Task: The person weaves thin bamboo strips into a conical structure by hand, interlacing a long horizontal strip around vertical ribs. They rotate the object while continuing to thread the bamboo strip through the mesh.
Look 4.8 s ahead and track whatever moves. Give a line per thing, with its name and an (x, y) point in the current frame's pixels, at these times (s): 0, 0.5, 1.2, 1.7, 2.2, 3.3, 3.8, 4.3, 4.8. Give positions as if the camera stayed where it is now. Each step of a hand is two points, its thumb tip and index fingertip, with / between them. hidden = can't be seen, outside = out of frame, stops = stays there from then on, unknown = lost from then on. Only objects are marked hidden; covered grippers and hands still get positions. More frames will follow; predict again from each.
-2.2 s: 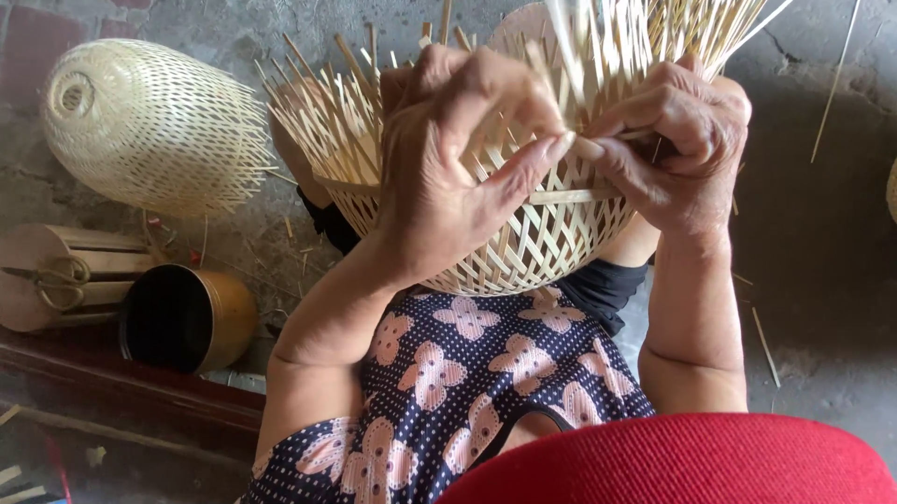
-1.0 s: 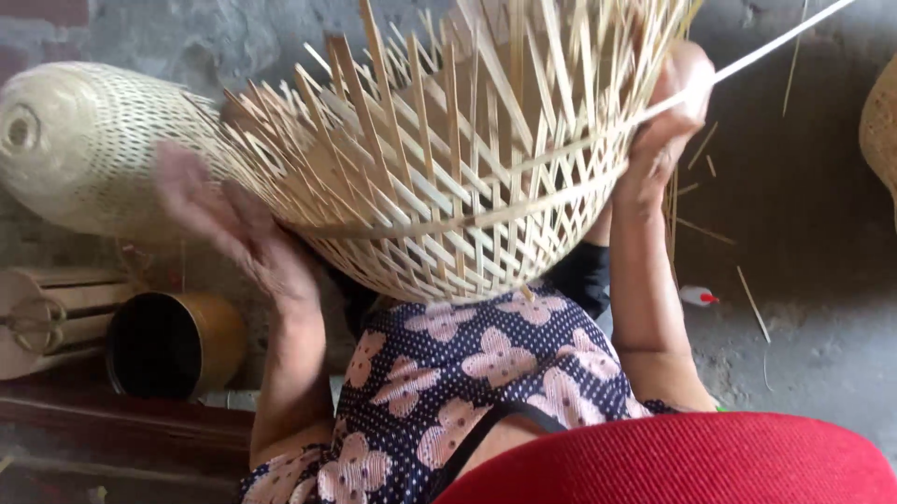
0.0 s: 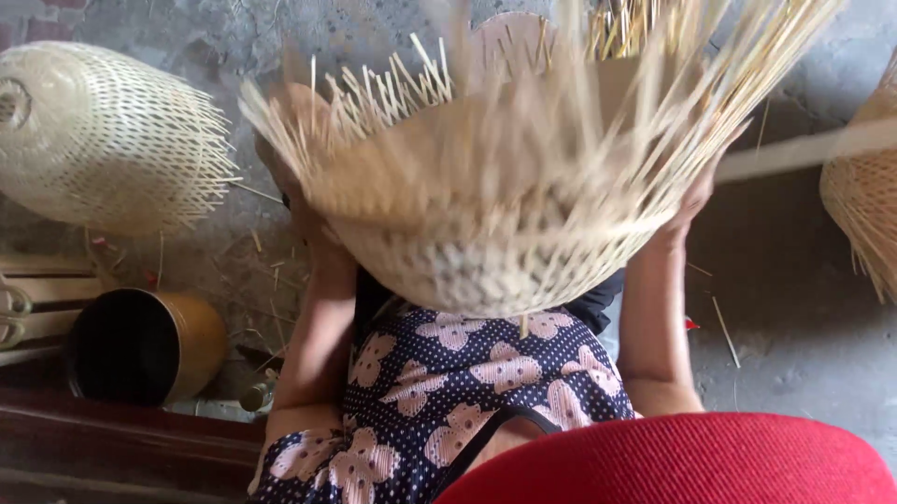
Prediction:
unfinished woven bamboo basket on mold: (498, 182) (577, 125) (524, 105) (527, 100) (528, 92) (519, 110) (512, 123) stops
long thin bamboo strip: (771, 157) hidden hidden hidden hidden hidden hidden (536, 10) (533, 8)
left hand: (308, 158)/(307, 125) (394, 107)/(440, 97) (408, 115)/(442, 108) (424, 108)/(453, 110) (423, 67)/(418, 82) (420, 67)/(440, 81) (428, 59)/(440, 74) (457, 37)/(463, 59) (478, 29)/(461, 59)
right hand: (791, 175)/(783, 91) (781, 48)/(731, 44) (644, 26)/(616, 56) outside/(594, 39) (625, 20)/(622, 34) (606, 85)/(599, 87) (596, 104)/(596, 95) (604, 99)/(597, 93) (604, 102)/(612, 90)

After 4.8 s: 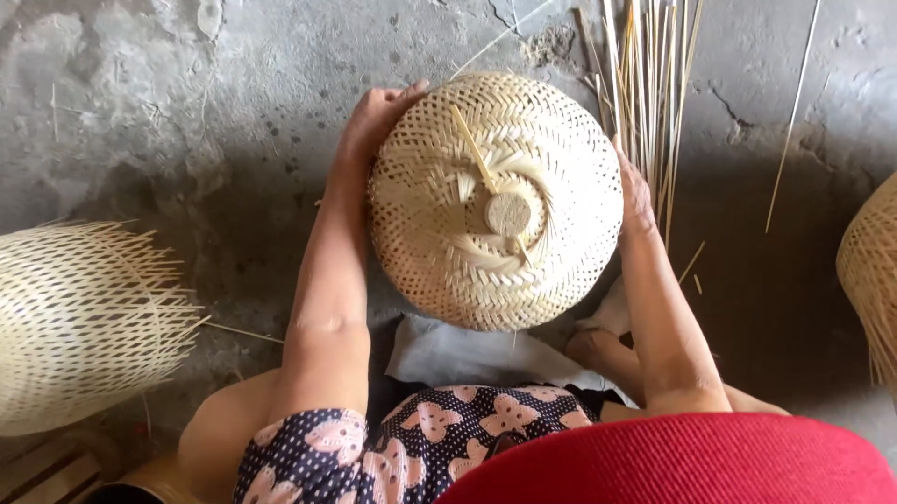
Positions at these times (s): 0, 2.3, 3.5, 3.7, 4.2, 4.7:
unfinished woven bamboo basket on mold: (495, 200) (487, 156) (517, 404) (526, 401) (502, 400) outside
long thin bamboo strip: (505, 35) hidden (857, 451) outside (848, 447) outside
left hand: (431, 88)/(411, 117) (356, 196)/(382, 167) (250, 480)/(266, 407) (246, 489)/(233, 429) (282, 482)/(234, 466) outside
right hand: (600, 156)/(608, 130) (628, 73)/(611, 74) (747, 283)/(748, 224) (730, 299)/(762, 251) (718, 244)/(774, 228) outside

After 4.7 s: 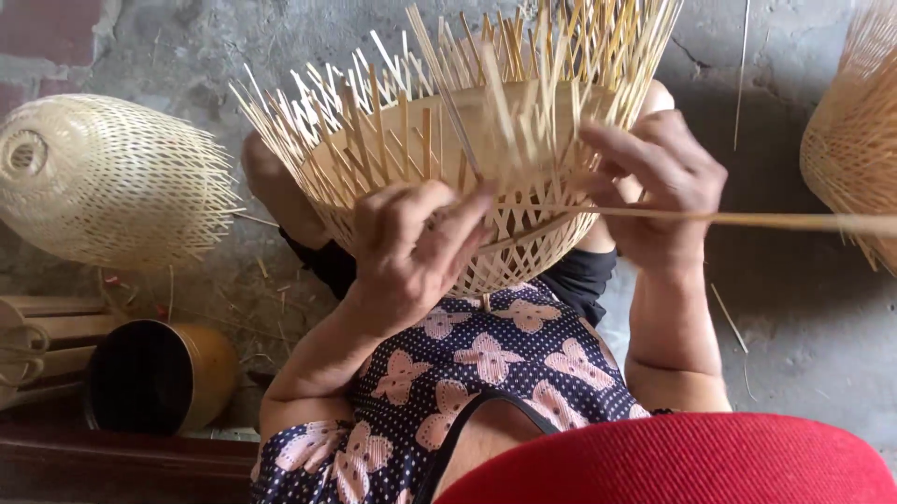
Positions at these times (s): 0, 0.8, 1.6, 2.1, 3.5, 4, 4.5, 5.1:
unfinished woven bamboo basket on mold: (469, 175) (457, 176) (445, 189) (456, 188) (483, 173) (481, 174) (484, 177) (477, 177)
long thin bamboo strip: (715, 217) (742, 348) (620, 275) (622, 170) (580, 171) (578, 168) (569, 169) (567, 171)
left hand: (485, 221)/(473, 208) (499, 223)/(492, 209) (488, 214)/(474, 200) (486, 205)/(480, 198) (470, 161)/(458, 129) (494, 148)/(486, 143) (508, 148)/(491, 143) (516, 133)/(508, 126)
right hand: (572, 168)/(598, 131) (510, 204)/(530, 166) (513, 232)/(521, 221) (617, 168)/(616, 139) (579, 171)/(601, 168) (579, 165)/(604, 156) (576, 162)/(601, 161) (570, 169)/(593, 171)

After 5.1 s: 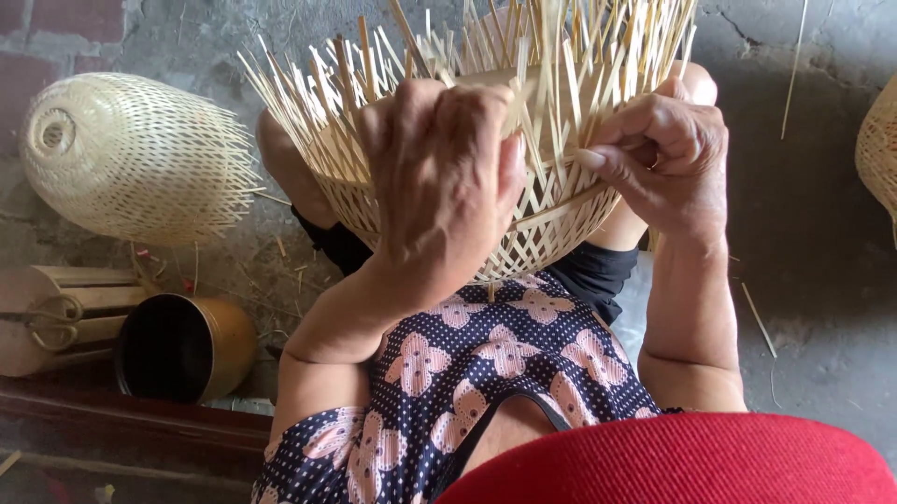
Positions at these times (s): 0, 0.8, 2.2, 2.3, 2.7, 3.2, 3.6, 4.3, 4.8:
unfinished woven bamboo basket on mold: (476, 161) (486, 161) (508, 155) (502, 157) (508, 155) (496, 158) (491, 154) (490, 157) (490, 149)
long thin bamboo strip: (575, 154) (578, 146) (787, 221) (803, 184) (789, 205) (763, 232) (762, 233) (769, 124) (614, 147)
left hand: (515, 114)/(503, 105) (554, 130)/(548, 85) (558, 187)/(560, 168) (557, 184)/(559, 167) (558, 182)/(561, 168) (557, 180)/(555, 172) (568, 186)/(553, 170) (552, 175)/(558, 153) (548, 182)/(545, 167)
right hand: (578, 152)/(603, 153) (564, 145)/(601, 144) (593, 150)/(618, 87) (585, 157)/(609, 80) (595, 154)/(617, 104) (574, 168)/(584, 132) (563, 171)/(572, 131) (589, 169)/(605, 129) (609, 148)/(640, 142)

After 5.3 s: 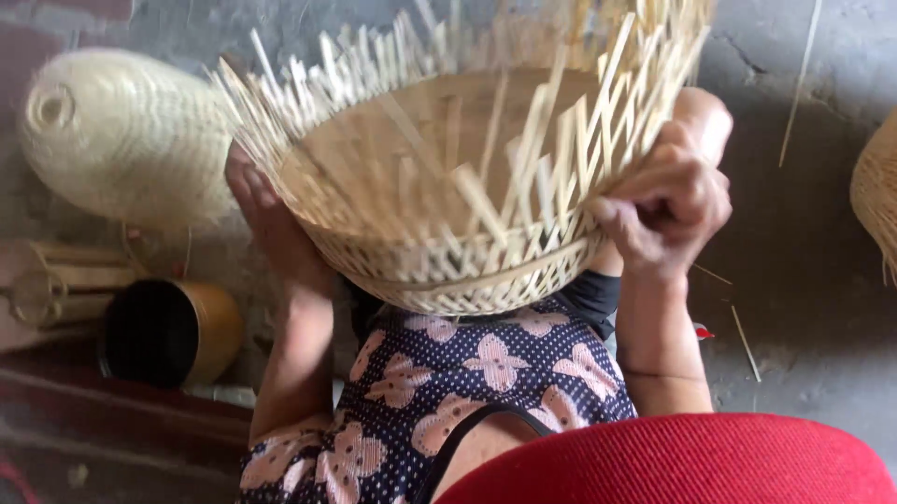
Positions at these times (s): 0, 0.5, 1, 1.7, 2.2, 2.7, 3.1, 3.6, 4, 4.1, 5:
unfinished woven bamboo basket on mold: (455, 182) (477, 177) (472, 182) (465, 180) (480, 183) (465, 176) (470, 181) (501, 184) (492, 177) (491, 176) (470, 181)
long thin bamboo strip: (591, 204) (562, 176) (568, 176) (558, 174) (564, 172) (644, 193) (744, 245) (768, 239) (764, 212) (760, 217) (730, 227)
left hand: (274, 168)/(251, 135) (288, 120)/(275, 100) (438, 155)/(399, 120) (473, 161)/(451, 145) (491, 176)/(456, 140) (525, 198)/(522, 179) (521, 189)/(508, 181) stops
right hand: (590, 200)/(626, 195) (572, 179)/(599, 189) (576, 174)/(608, 188) (568, 174)/(600, 187) (561, 171)/(592, 179) (620, 171)/(646, 146) (615, 128)/(624, 117) (606, 147)/(625, 138) (593, 131)/(610, 123) (599, 132)/(618, 128) (582, 152)/(606, 137)

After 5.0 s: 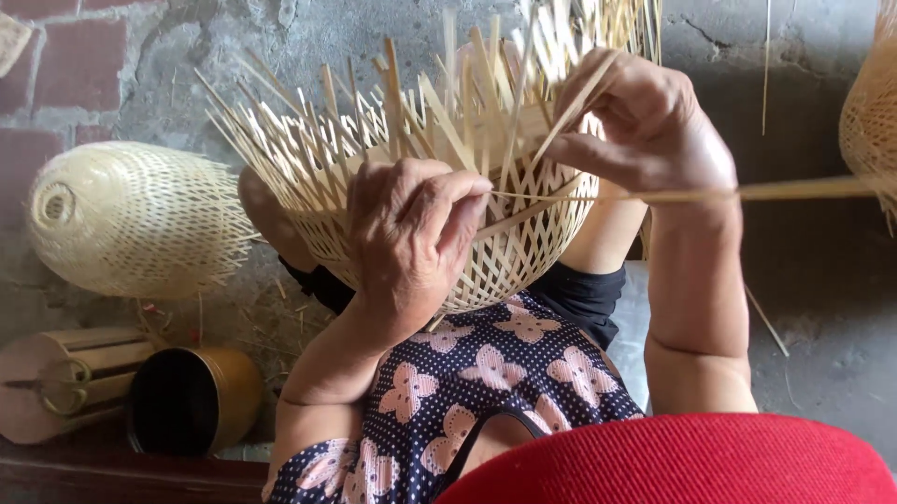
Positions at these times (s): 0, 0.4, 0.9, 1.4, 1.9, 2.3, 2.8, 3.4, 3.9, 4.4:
unfinished woven bamboo basket on mold: (442, 196) (430, 193) (426, 195) (430, 202) (421, 203) (430, 199) (432, 198) (439, 189) stops
long thin bamboo strip: (687, 195) (683, 194) (680, 204) (679, 198) (680, 215) (683, 222) (575, 131) (556, 135) (571, 76) (576, 106)
left hand: (486, 192)/(474, 186) (485, 189)/(470, 187) (486, 190)/(468, 188) (483, 189)/(467, 190) (475, 186)/(462, 183) (476, 189)/(460, 185) (465, 172)/(463, 175) (471, 170)/(461, 166) (467, 174)/(458, 165) (467, 177)/(459, 169)
right hand: (538, 151)/(555, 134) (545, 145)/(559, 120) (516, 164)/(531, 135) (503, 170)/(525, 142) (481, 173)/(480, 140) (476, 188)/(491, 139) (487, 171)/(498, 151) (634, 54)/outside (634, 71)/(645, 29) (613, 85)/(622, 79)

